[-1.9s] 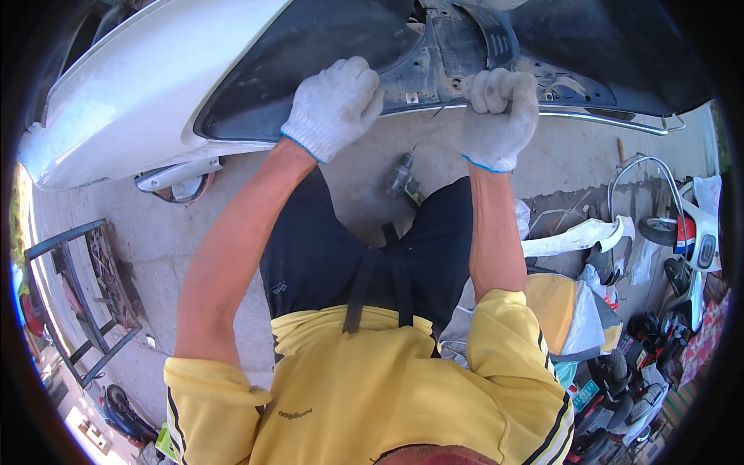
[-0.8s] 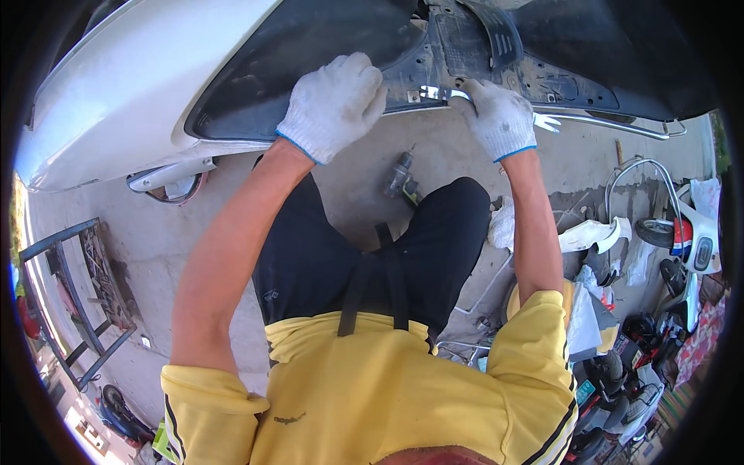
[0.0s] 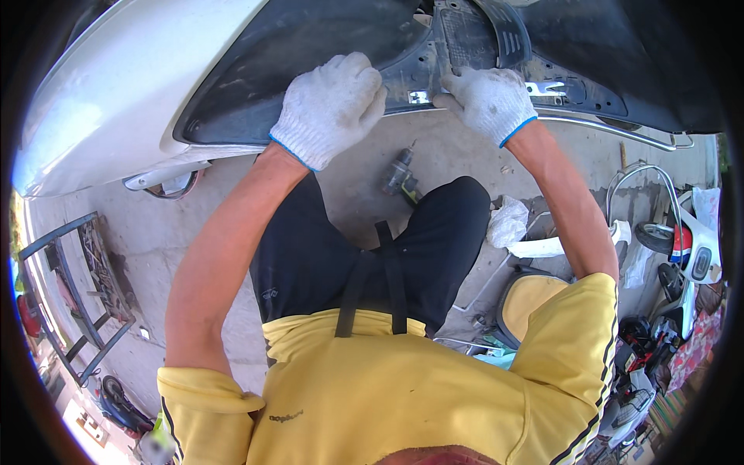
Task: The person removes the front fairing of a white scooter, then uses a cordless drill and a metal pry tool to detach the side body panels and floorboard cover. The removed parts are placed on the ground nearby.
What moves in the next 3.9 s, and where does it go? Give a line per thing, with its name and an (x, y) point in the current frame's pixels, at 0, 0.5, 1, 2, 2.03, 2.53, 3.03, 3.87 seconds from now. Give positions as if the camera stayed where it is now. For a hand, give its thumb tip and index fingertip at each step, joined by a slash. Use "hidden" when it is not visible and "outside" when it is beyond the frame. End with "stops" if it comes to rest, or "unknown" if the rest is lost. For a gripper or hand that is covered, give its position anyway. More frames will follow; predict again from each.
metal pry tool: (488, 93) (490, 98) (488, 96) (483, 96) (480, 96) (460, 132) (492, 101) (490, 91)
right hand: (446, 98)/(454, 89) (442, 95)/(448, 91) (434, 98)/(441, 91) (473, 100)/(464, 85) (471, 100)/(465, 86) (460, 142)/(466, 124) (478, 105)/(472, 88) (451, 102)/(452, 78)

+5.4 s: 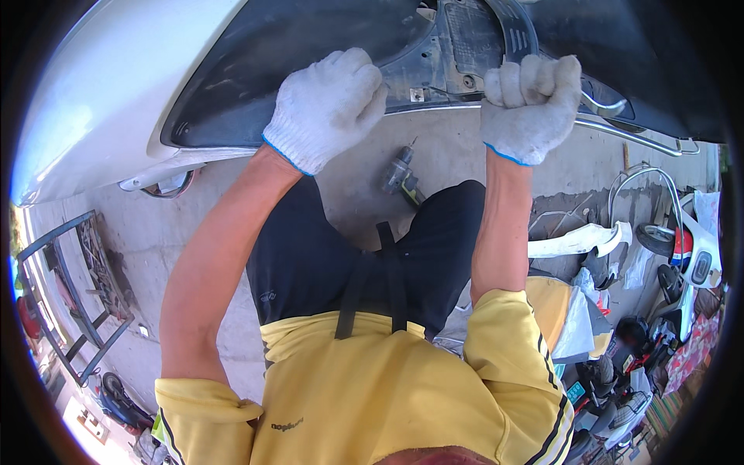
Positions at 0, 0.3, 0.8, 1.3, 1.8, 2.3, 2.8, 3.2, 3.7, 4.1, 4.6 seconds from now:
metal pry tool: (529, 95) (530, 98) (514, 100) (504, 99) (432, 154) (499, 107) (498, 102) (487, 118) (513, 120) (499, 114) (501, 110)
right hand: (551, 58)/(539, 100) (556, 66)/(542, 105) (534, 69)/(524, 108) (522, 75)/(515, 110) (416, 127)/(423, 138) (505, 83)/(502, 113) (530, 81)/(517, 111) (525, 104)/(503, 131) (532, 87)/(518, 120) (518, 83)/(510, 117) (500, 76)/(491, 109)

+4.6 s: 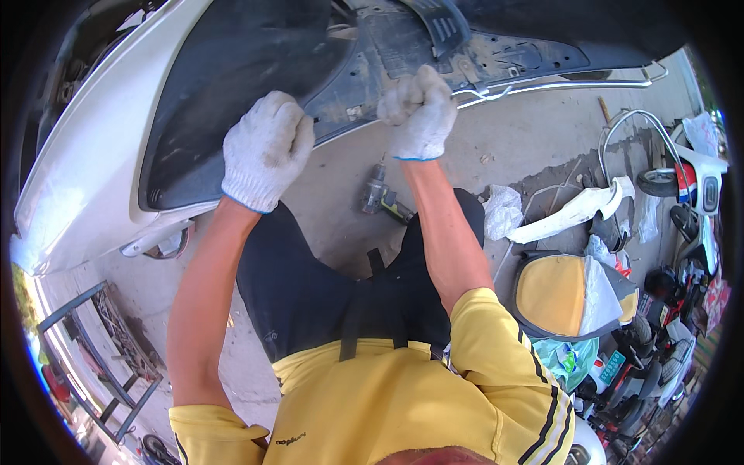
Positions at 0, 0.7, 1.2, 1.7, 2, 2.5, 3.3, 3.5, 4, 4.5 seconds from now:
metal pry tool: (437, 100) (549, 124) (539, 114) (474, 78) hidden hidden (463, 97) (474, 96) (529, 123) (509, 129)
left hand: (302, 120)/(297, 121) (371, 132)/(367, 96) (383, 125)/(376, 92) (372, 126)/(373, 92) (372, 125)/(370, 92) stops
right hand: (426, 68)/(426, 103) (546, 128)/(549, 114) (528, 106)/(523, 116) (482, 71)/(485, 70) (484, 57)/(493, 57) (478, 55)/(478, 44) (487, 75)/(489, 68) (491, 83)/(495, 79) (525, 126)/(517, 117) (508, 134)/(513, 121)

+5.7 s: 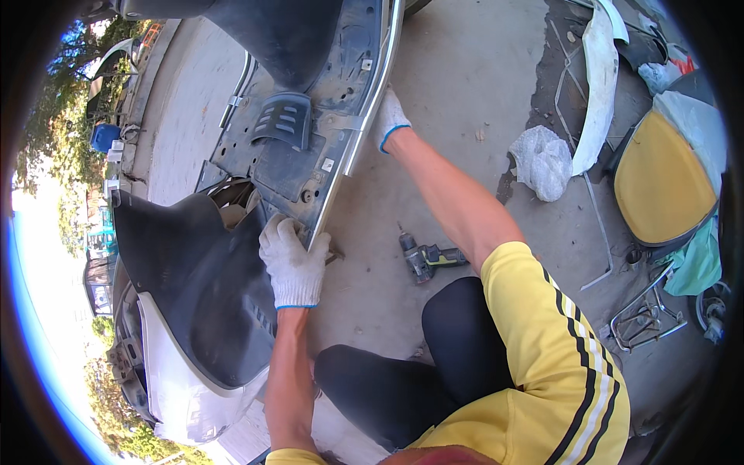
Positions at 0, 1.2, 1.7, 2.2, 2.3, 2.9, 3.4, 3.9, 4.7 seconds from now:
long white side skirt panel: (325, 221) (308, 218) (302, 215) (316, 223) (316, 224) (298, 328) stops
left hand: (320, 239)/(294, 229) (303, 252)/(277, 233) (304, 248)/(276, 231) (312, 245)/(285, 229) (315, 246)/(286, 230) (343, 236)/(323, 227) (279, 381)/(273, 347) (253, 404)/(244, 364) (253, 402)/(241, 361)
right hand: (381, 74)/(353, 79) (364, 76)/(344, 94) (364, 76)/(342, 92) (376, 79)/(349, 86) (387, 71)/(353, 76) (387, 144)/(384, 138) (347, 253)/(345, 228) (308, 213)/(316, 203) (307, 214)/(311, 199)

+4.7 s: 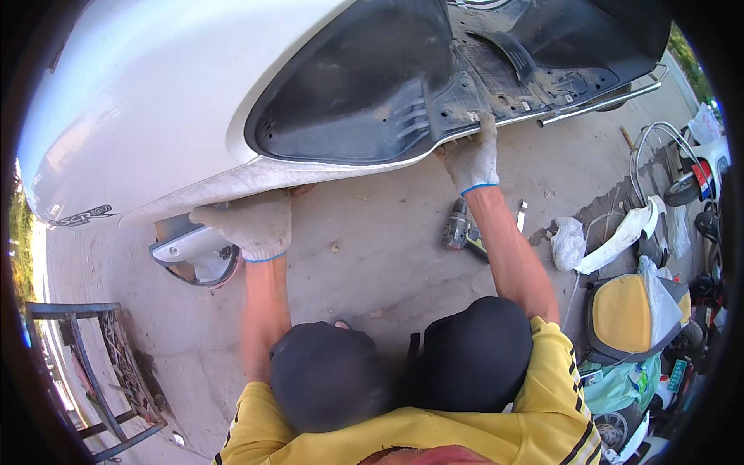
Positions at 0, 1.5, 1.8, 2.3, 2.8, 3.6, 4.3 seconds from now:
long white side skirt panel: (389, 166) (319, 186) (283, 190) (230, 211) (206, 221) (190, 243) (195, 235)
left hand: (185, 211)/(218, 151) (179, 225)/(213, 147) (188, 203)/(221, 137) (156, 214)/(182, 149) (163, 204)/(171, 165) (159, 195)/(159, 168) (161, 193)/(163, 166)
right hand: (489, 112)/(463, 109) (387, 197)/(377, 164) (216, 116)/(169, 103) (190, 188)/(139, 172) (172, 152)/(129, 135) (159, 153)/(123, 137) (156, 151)/(121, 140)

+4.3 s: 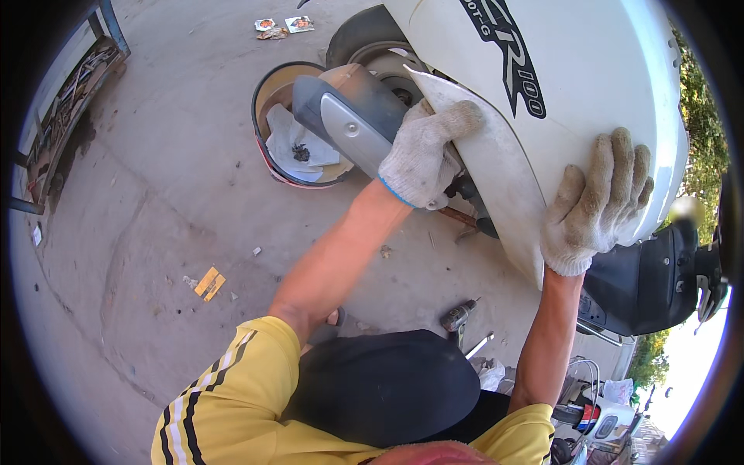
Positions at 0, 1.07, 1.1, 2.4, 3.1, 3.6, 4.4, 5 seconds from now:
long white side skirt panel: (520, 227) (502, 238) (505, 242) (497, 253) (527, 276) (510, 270) (473, 235) (512, 267)
left hand: (474, 113)/(475, 91) (414, 100)/(432, 81) (429, 121)/(444, 98) (477, 180)/(494, 165) (498, 186)/(469, 143) (481, 177)/(458, 144) (434, 140)/(438, 123) (466, 170)/(452, 144)
right hand: (577, 163)/(600, 135) (561, 274)/(579, 262) (571, 276)/(588, 266) (542, 305)/(534, 301) (562, 307)/(567, 284) (548, 305)/(548, 291) unknown

